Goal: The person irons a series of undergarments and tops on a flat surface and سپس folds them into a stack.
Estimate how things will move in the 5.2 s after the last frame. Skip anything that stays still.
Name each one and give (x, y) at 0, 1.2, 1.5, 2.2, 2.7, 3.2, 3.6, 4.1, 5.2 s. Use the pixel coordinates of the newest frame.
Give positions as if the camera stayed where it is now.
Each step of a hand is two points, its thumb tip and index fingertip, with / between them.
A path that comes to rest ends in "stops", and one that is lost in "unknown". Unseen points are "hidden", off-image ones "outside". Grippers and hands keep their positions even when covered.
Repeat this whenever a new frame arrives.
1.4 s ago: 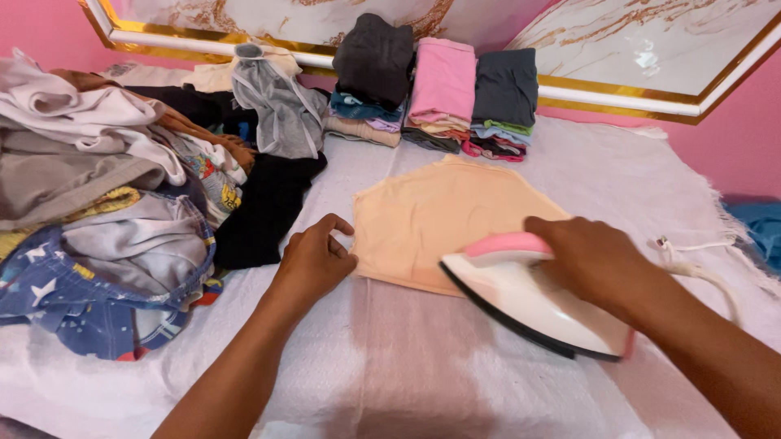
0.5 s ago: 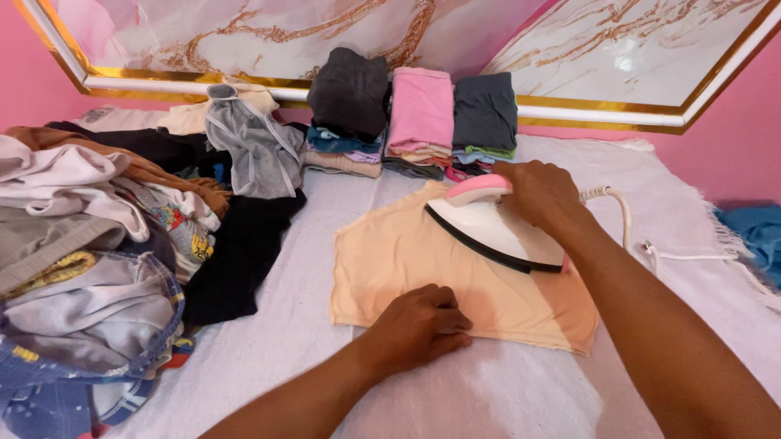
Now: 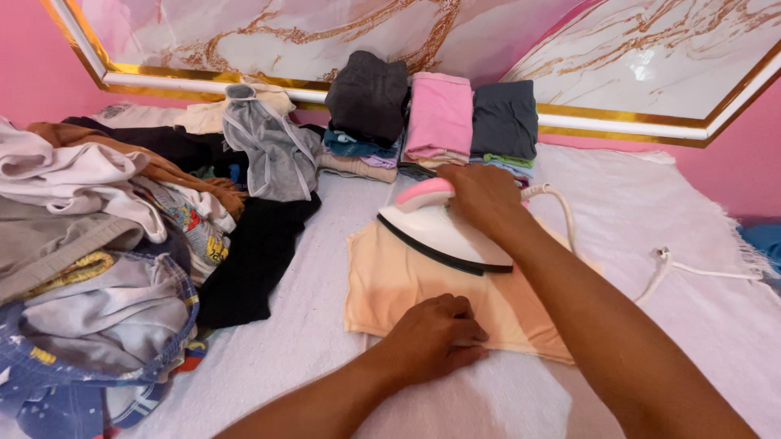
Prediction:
white and pink iron: (442, 230) (678, 320) (722, 260) (762, 293) (762, 293) (762, 293) (762, 293) (762, 293) (661, 238)
peach underwear: (458, 283) (458, 283) (458, 283) (508, 290) (503, 266) (538, 217) (461, 263) (465, 270) (463, 272)
left hand: (481, 358)/(479, 343) (485, 351)/(493, 325) (482, 348)/(486, 332) (478, 326)/(477, 319) (415, 287)/(418, 272) (402, 105)/(395, 89) (383, 176)/(377, 166) (466, 224)/(462, 196) (462, 308)/(439, 252)
right hand: (452, 202)/(439, 177) (696, 285)/(705, 258) (758, 261)/outside outside (588, 291)/(583, 272) (742, 103)/(737, 89) (557, 188)/(560, 177) (536, 207)/(538, 194) (688, 239)/(700, 215)

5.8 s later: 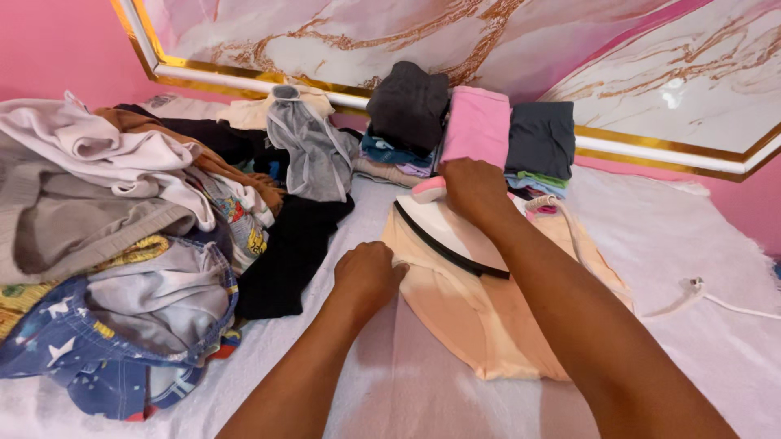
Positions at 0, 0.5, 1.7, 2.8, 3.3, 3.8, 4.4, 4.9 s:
white and pink iron: (449, 232) (442, 234) (567, 263) (612, 406) (713, 393) (702, 389) (694, 335) (523, 268)
peach underwear: (488, 299) (488, 299) (488, 299) (488, 299) (520, 290) (521, 264) (476, 256) (476, 256)
left hand: (405, 268)/(385, 267) (372, 252)/(376, 252) (516, 335)/(509, 287) (515, 354)/(513, 329) (526, 355)/(524, 347) (499, 228)/(493, 226) (484, 252)/(471, 218) (413, 264)/(409, 241)
right hand: (451, 189)/(445, 180) (444, 208)/(432, 199) (582, 227)/(564, 211) (641, 384)/(611, 365) (741, 361)/(722, 320) (743, 352)/(721, 321) (729, 307)/(708, 275) (525, 234)/(507, 212)

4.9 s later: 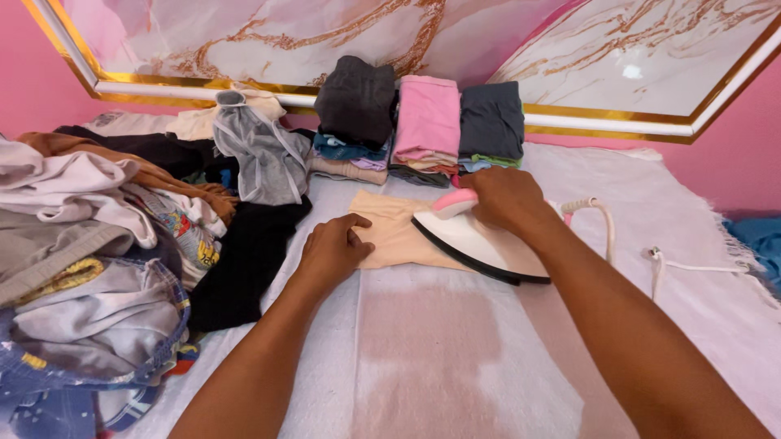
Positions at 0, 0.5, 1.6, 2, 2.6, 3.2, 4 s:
white and pink iron: (481, 240) (436, 247) (661, 315) (674, 322) (664, 293) (467, 258) (536, 275)
peach underwear: (403, 232) (403, 232) (574, 237) (649, 249) (577, 294) (477, 313) (477, 313)
left hand: (370, 250)/(365, 228) (364, 265)/(338, 237) (554, 249)/(555, 233) (511, 225)/(499, 205) (458, 301)/(428, 228) (421, 281)/(391, 226) (436, 272)/(397, 232)
right hand: (477, 207)/(459, 187) (438, 224)/(424, 216) (686, 275)/(676, 258) (707, 302)/(679, 270) (662, 264)/(656, 235) (450, 226)/(458, 204) (530, 240)/(538, 219)

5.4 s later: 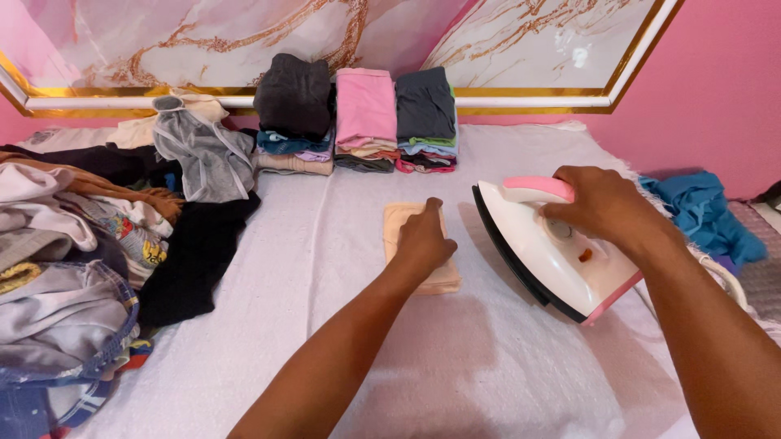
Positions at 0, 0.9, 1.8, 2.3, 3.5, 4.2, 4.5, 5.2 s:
white and pink iron: (552, 248) (425, 240) (553, 283) (626, 206) (603, 216) stops
peach underwear: (417, 248) (406, 273) (417, 250) (432, 244) (496, 139) (479, 135) stops
left hand: (451, 244)/(439, 200) (386, 296)/(389, 291) (397, 255)/(375, 265) (424, 236)/(417, 235) (449, 204)/(444, 183) (447, 203)/(447, 181) (445, 205)/(444, 184) (259, 201)/(250, 176)
right hand: (543, 216)/(554, 191) (416, 211)/(412, 192) (551, 251)/(547, 238) (638, 214)/(656, 213) (511, 134)/(515, 118) (482, 133)/(486, 116) (459, 162)/(464, 131) (363, 210)/(359, 182)

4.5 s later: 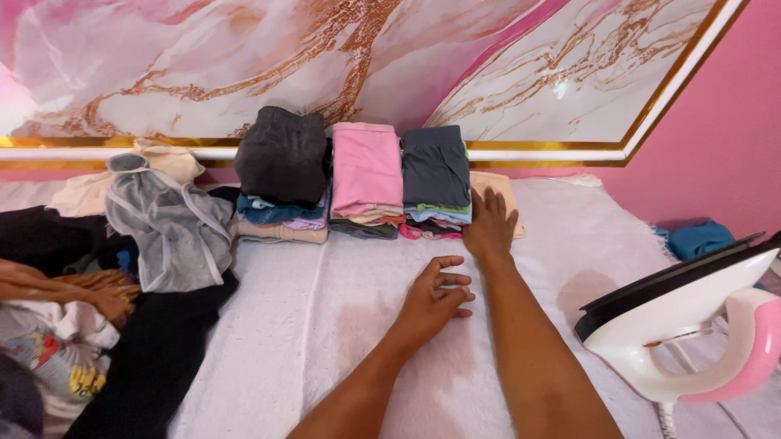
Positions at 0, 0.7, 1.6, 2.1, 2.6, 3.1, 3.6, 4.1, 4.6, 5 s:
grey underwear with white trim: (168, 224) (168, 224) (358, 267) (357, 311) (378, 290) (413, 302) (411, 302) (438, 286) (418, 259) (440, 236)
left hand: (464, 291)/(461, 262) (241, 291)/(232, 263) (295, 335)/(282, 298) (326, 310)/(332, 272) (350, 335)/(345, 289) (343, 340)/(341, 326) (284, 302)/(292, 284) (254, 216)/(263, 206) (221, 203)/(225, 196) (276, 158)/(277, 159)
right hand: (468, 224)/(474, 191) (368, 297)/(363, 264) (414, 250)/(408, 243) (350, 329)/(346, 277) (404, 279)/(391, 264) (505, 308)/(499, 295) (538, 334)/(525, 322) (660, 305)/(636, 288) (664, 312)/(637, 311) (710, 283)/(673, 256)

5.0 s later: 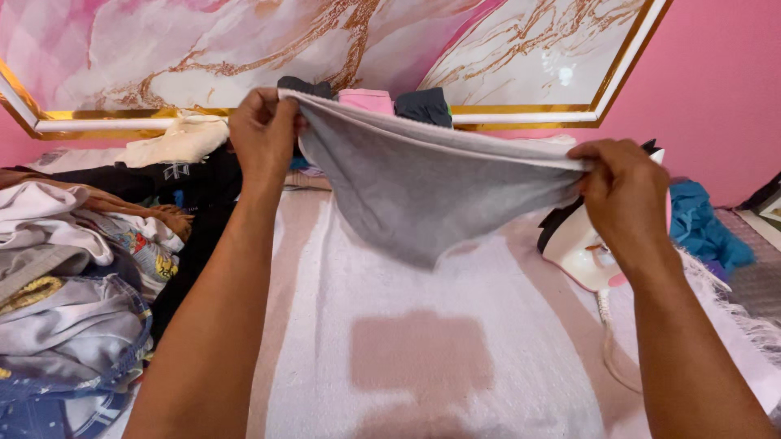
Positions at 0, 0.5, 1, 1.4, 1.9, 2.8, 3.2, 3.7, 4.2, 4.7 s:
white and pink iron: (592, 238) (592, 238) (592, 238) (592, 238) (592, 238) (532, 201) (454, 237) (456, 246) (438, 209) (417, 240)
grey underwear with white trim: (427, 177) (417, 247) (418, 260) (418, 263) (415, 257) stops
left hand: (292, 98)/(292, 99) (301, 259)/(301, 256) (314, 280)/(303, 271) (303, 274)/(302, 273) (448, 296)/(442, 270) (429, 267)/(425, 236) (402, 264)/(399, 230) (397, 265)/(394, 229) (389, 258)/(383, 225) (329, 225)/(320, 221)
right hand: (601, 166)/(576, 149) (542, 299)/(534, 296) (538, 318)/(526, 299) (533, 314)/(530, 308) (526, 272)/(525, 269) (553, 198)/(568, 189) (462, 218)/(477, 199) (477, 229)/(485, 215) (449, 188)/(461, 180) (441, 224)/(437, 203)

